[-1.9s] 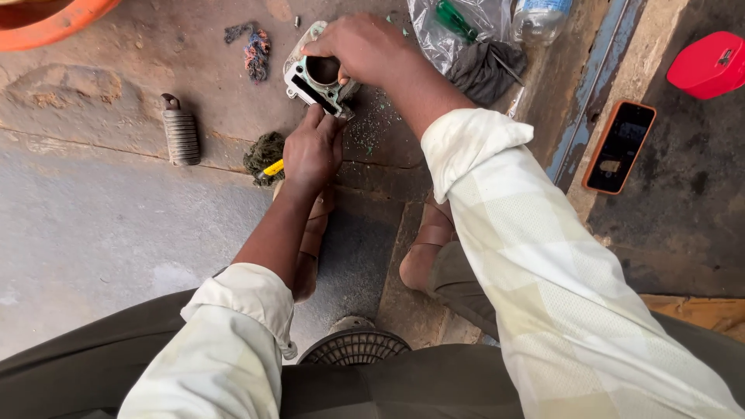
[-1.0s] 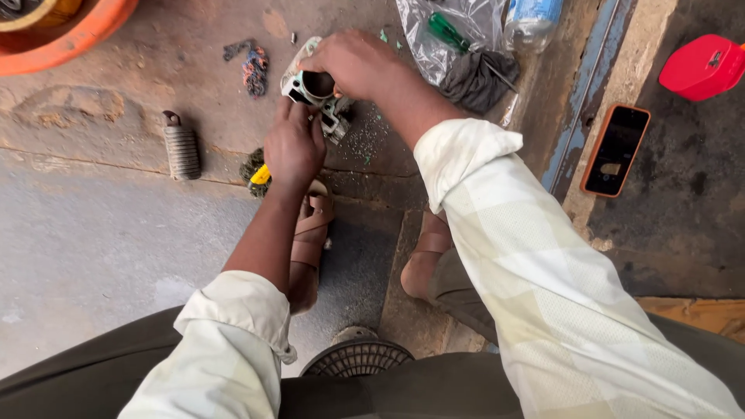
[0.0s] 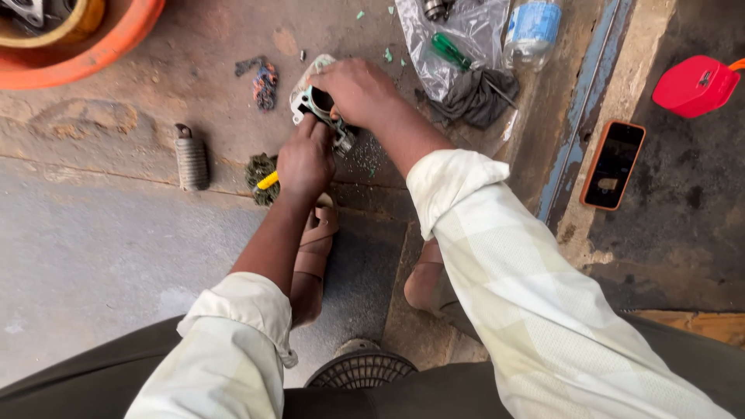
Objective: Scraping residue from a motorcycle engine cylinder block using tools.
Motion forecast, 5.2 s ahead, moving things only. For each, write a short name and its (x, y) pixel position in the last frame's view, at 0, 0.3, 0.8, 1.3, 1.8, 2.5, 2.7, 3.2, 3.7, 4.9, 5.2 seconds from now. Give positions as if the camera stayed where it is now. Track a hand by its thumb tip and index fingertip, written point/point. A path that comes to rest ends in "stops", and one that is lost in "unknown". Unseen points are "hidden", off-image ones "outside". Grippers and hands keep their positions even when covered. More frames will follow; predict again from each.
yellow utility knife: (271, 179) (266, 178) (261, 171) (269, 178) (277, 183) (288, 191) (287, 185) (290, 195) (289, 194) (253, 184) (262, 179)
left hand: (330, 137)/(327, 133) (326, 136)/(324, 132) (320, 135)/(320, 130) (323, 143)/(323, 134) (332, 145)/(331, 140) (332, 142)/(334, 134) (335, 147)/(337, 137) (335, 147)/(334, 140) (338, 147)/(338, 141) (298, 123)/(292, 119) (309, 118)/(305, 115)

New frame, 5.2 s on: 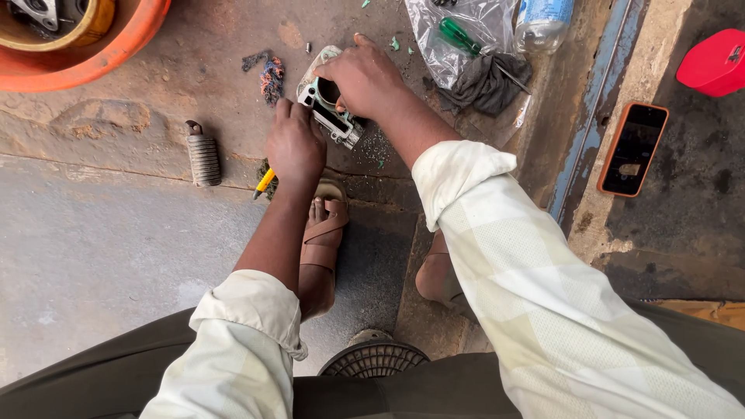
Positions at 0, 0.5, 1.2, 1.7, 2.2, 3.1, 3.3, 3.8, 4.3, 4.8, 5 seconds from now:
yellow utility knife: (267, 179) (274, 181) (287, 188) (273, 178) (279, 181) (277, 191) (275, 188) (282, 191) (290, 194) hidden hidden
left hand: (311, 114)/(307, 111) (318, 122)/(314, 117) (347, 149)/(345, 144) (324, 123)/(322, 119) (333, 127)/(332, 123) (329, 131)/(328, 127) (330, 127)/(326, 116) (332, 128)/(328, 117) stops

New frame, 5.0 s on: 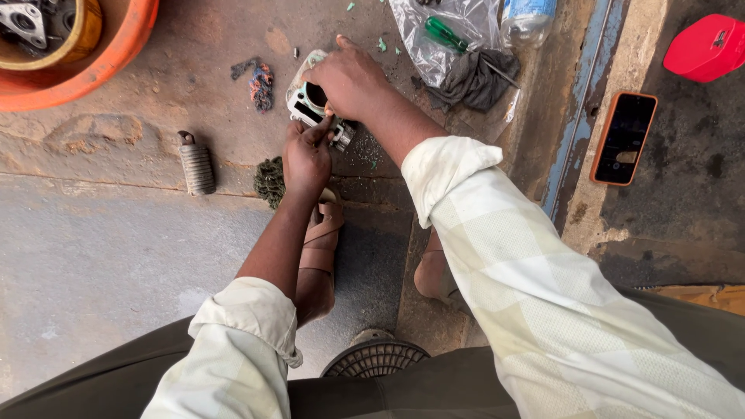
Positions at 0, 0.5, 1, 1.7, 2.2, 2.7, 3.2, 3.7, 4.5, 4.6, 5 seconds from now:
yellow utility knife: hidden hidden hidden (293, 199) (287, 199) (286, 200) (302, 209) (278, 199) (285, 192) (289, 205) (284, 202)
left hand: (329, 134)/(327, 120) (330, 129)/(330, 114) (335, 133)/(334, 115) (353, 163)/(362, 145) (328, 136)/(326, 122) (329, 135)/(329, 122) (350, 150)/(348, 140) (322, 135)/(320, 118) (330, 135)/(331, 122) (331, 138)/(331, 125) (331, 141)/(330, 126)

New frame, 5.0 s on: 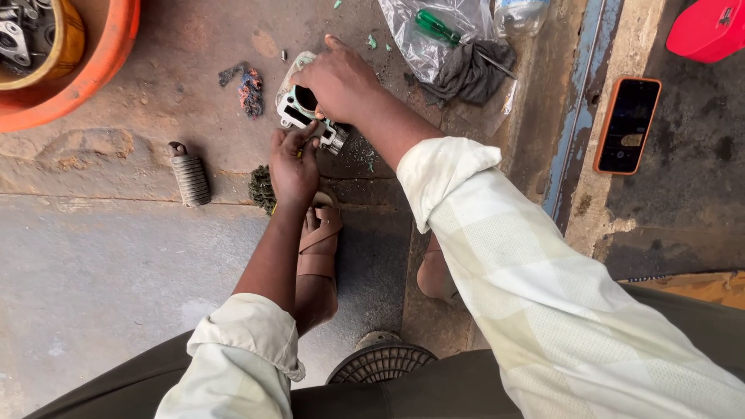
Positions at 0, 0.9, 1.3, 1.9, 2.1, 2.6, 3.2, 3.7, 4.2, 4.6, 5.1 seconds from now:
yellow utility knife: (276, 207) (264, 201) (270, 204) (276, 207) (280, 209) (283, 211) (286, 213) (281, 215) (275, 210) (272, 197) (260, 191)
left hand: (319, 142)/(317, 126) (316, 143)/(315, 127) (317, 142)/(315, 127) (317, 142)/(315, 128) (323, 146)/(323, 131) (324, 145)/(324, 132) (322, 144)/(321, 129) (317, 146)/(315, 130) (316, 144)/(318, 131) (331, 153)/(333, 138) (318, 148)/(320, 137)

